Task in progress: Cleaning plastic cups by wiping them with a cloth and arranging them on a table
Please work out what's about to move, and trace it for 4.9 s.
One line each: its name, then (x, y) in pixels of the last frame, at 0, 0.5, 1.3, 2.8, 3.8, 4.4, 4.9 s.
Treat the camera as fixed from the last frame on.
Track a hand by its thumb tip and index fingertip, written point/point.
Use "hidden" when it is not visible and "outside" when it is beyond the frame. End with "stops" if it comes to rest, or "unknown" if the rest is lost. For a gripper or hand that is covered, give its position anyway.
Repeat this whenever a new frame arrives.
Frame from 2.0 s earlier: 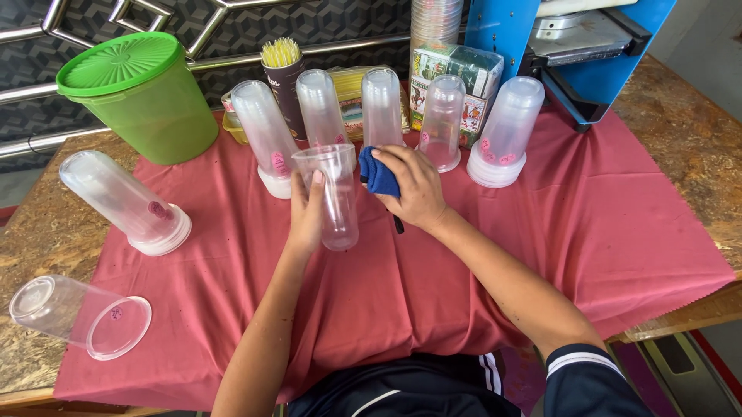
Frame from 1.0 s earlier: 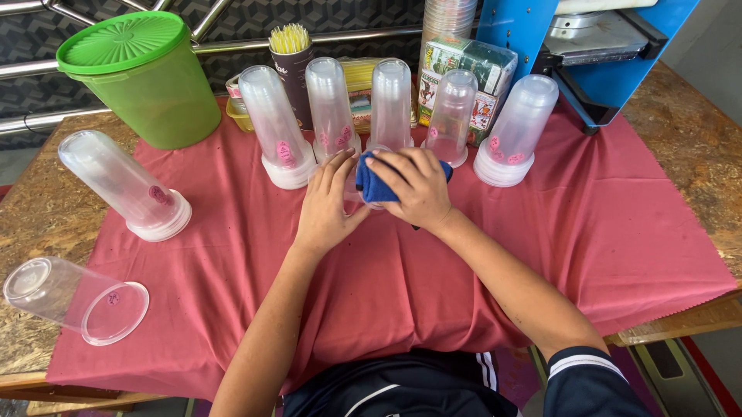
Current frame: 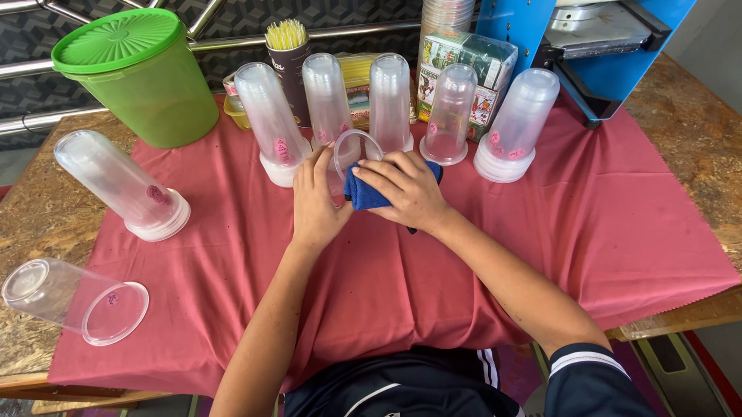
clear plastic cup with white dot: (352, 166) (359, 179) (353, 169) (358, 167) (333, 159) (299, 166) (298, 168)
blue cloth: (383, 185) (388, 175) (391, 168) (388, 178) (384, 172) (381, 187) (380, 188)
left hand: (363, 188)/(333, 147) (372, 202)/(353, 153) (366, 197)/(337, 149) (367, 200)/(346, 148) (353, 180)/(309, 140) (279, 157)/(265, 154) (266, 161)/(266, 155)
right hand: (356, 199)/(354, 170) (363, 186)/(366, 156) (374, 175)/(374, 148) (365, 190)/(366, 161) (369, 181)/(370, 154) (361, 195)/(357, 171) (360, 199)/(355, 171)

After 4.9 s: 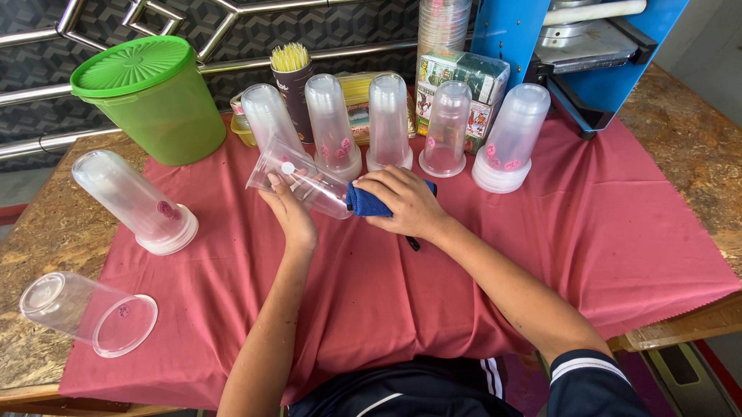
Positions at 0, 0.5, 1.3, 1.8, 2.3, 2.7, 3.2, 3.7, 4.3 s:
clear plastic cup with white dot: (301, 182) (310, 184) (310, 180) (315, 179) (313, 172) (321, 191) (328, 192) (344, 182) (343, 178)
blue cloth: (380, 199) (373, 199) (371, 202) (371, 198) (371, 192) (385, 196) (383, 196) (399, 175) (395, 164)
left hand: (271, 175)/(271, 170) (273, 182)/(292, 168) (275, 176)/(280, 161) (282, 173)/(289, 157) (293, 177)/(266, 176) (357, 191)/(312, 153) (340, 219)/(330, 173) (350, 203)/(326, 166) (353, 199)/(325, 167)
right hand: (361, 211)/(356, 184) (353, 231)/(356, 178) (355, 223)/(352, 181) (357, 225)/(353, 175) (362, 212)/(355, 169) (382, 207)/(356, 174) (384, 211)/(354, 173) (388, 178)/(399, 145) (382, 172)/(386, 137)

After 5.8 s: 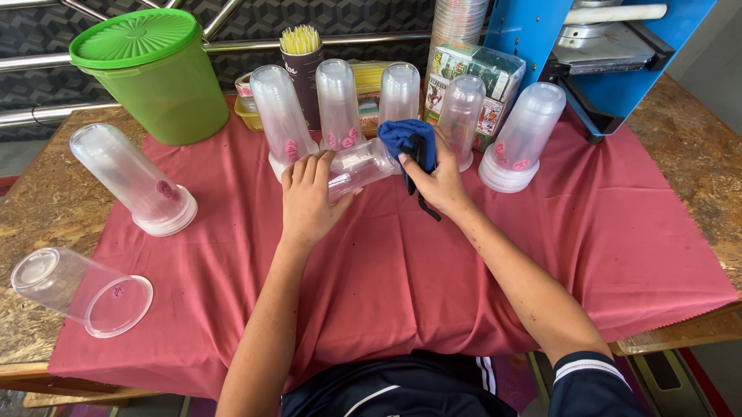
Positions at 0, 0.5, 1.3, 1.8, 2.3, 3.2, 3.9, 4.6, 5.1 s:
clear plastic cup with white dot: (351, 169) (351, 170) (350, 167) (350, 166) (354, 167) (343, 151) (332, 143) stops
blue cloth: (409, 151) (408, 154) (408, 156) (410, 155) (415, 156) (404, 152) (395, 201) (398, 203) (404, 204)
left hand: (353, 195)/(334, 154) (353, 194)/(335, 156) (353, 190)/(333, 152) (348, 189)/(336, 151) (350, 184)/(341, 153) (357, 175)/(318, 141) (348, 172)/(303, 141) stops
right hand: (403, 152)/(406, 127) (400, 146)/(407, 158) (399, 148)/(408, 162) (402, 144)/(411, 160) (407, 140)/(414, 154) (394, 151)/(406, 140) (399, 222)/(373, 182) (399, 212)/(384, 206) (405, 215)/(390, 212)

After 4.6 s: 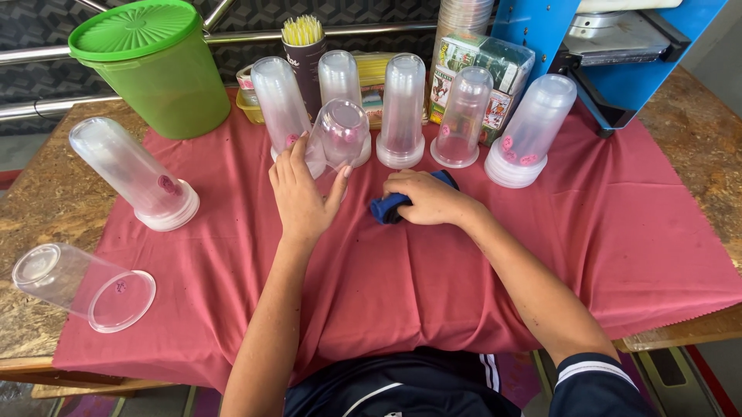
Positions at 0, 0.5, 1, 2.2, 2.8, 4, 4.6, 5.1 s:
clear plastic cup with white dot: (336, 139) (339, 138) (339, 139) (350, 157) (364, 144) (399, 172) stops
blue cloth: (402, 199) (408, 201) (396, 205) (402, 216) stops
left hand: (350, 167)/(306, 136) (353, 168)/(309, 138) (354, 170)/(310, 138) (359, 185)/(327, 142) (353, 196)/(336, 136) (392, 210)/(376, 183) (395, 224)/(376, 187) (394, 211)/(378, 185)
right hand: (402, 209)/(387, 203) (409, 211)/(393, 208) (382, 229)/(372, 205) (366, 200)/(363, 160) (385, 167)/(367, 181) (397, 174)/(386, 156) (393, 204)/(384, 167) (396, 189)/(387, 157)

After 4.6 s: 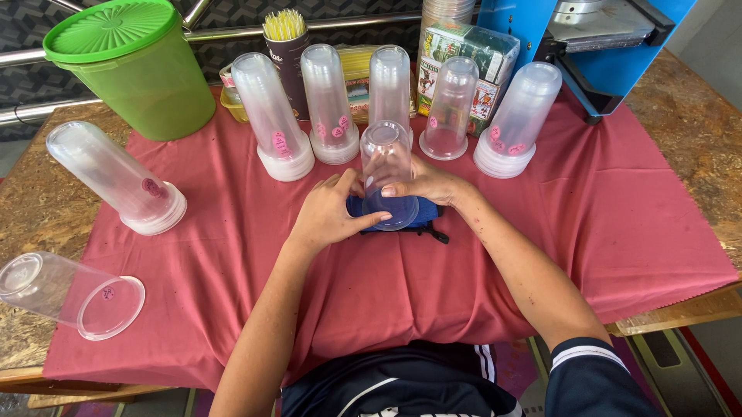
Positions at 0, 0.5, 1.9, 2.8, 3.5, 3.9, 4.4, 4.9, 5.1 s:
clear plastic cup with white dot: (388, 175) (390, 170) (386, 148) (342, 133) (346, 139) (366, 145) stops
left hand: (385, 219)/(364, 182) (383, 206)/(367, 180) (335, 163)/(338, 184) (269, 147)/(301, 161) (278, 151)/(307, 145) (287, 151)/(316, 146) (334, 160)/(340, 153) (350, 169)/(345, 155) (347, 166)/(348, 155)
right hand: (382, 199)/(372, 161) (384, 184)/(374, 152) (425, 114)/(401, 124) (398, 135)/(372, 150) (366, 188)/(358, 186) (357, 200)/(358, 193) (361, 201)/(361, 192) (356, 188)/(354, 193) (367, 179)/(357, 186)

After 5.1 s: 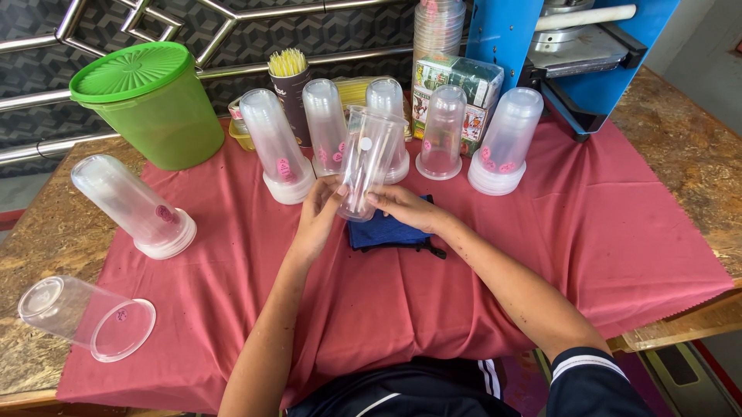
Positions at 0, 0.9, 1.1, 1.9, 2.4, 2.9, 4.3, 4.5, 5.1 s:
clear plastic cup with white dot: (368, 163) (334, 165) (338, 174) (339, 162) (339, 164) (339, 165) (335, 158) (355, 158) (382, 154)
left hand: (347, 185)/(347, 175) (352, 198)/(347, 172) (365, 197)/(360, 179) (352, 188)/(357, 191) (351, 189)/(357, 196) (352, 188)/(359, 199) (357, 192)/(353, 184) (358, 192)/(354, 177) (358, 194)/(348, 170)
right hand: (365, 196)/(357, 204) (372, 186)/(373, 156) (372, 183)/(373, 152) (386, 164)/(376, 197) (385, 161)/(381, 209) (385, 162)/(396, 207) (375, 177)/(369, 192) (363, 199)/(364, 199) (356, 211)/(361, 208)

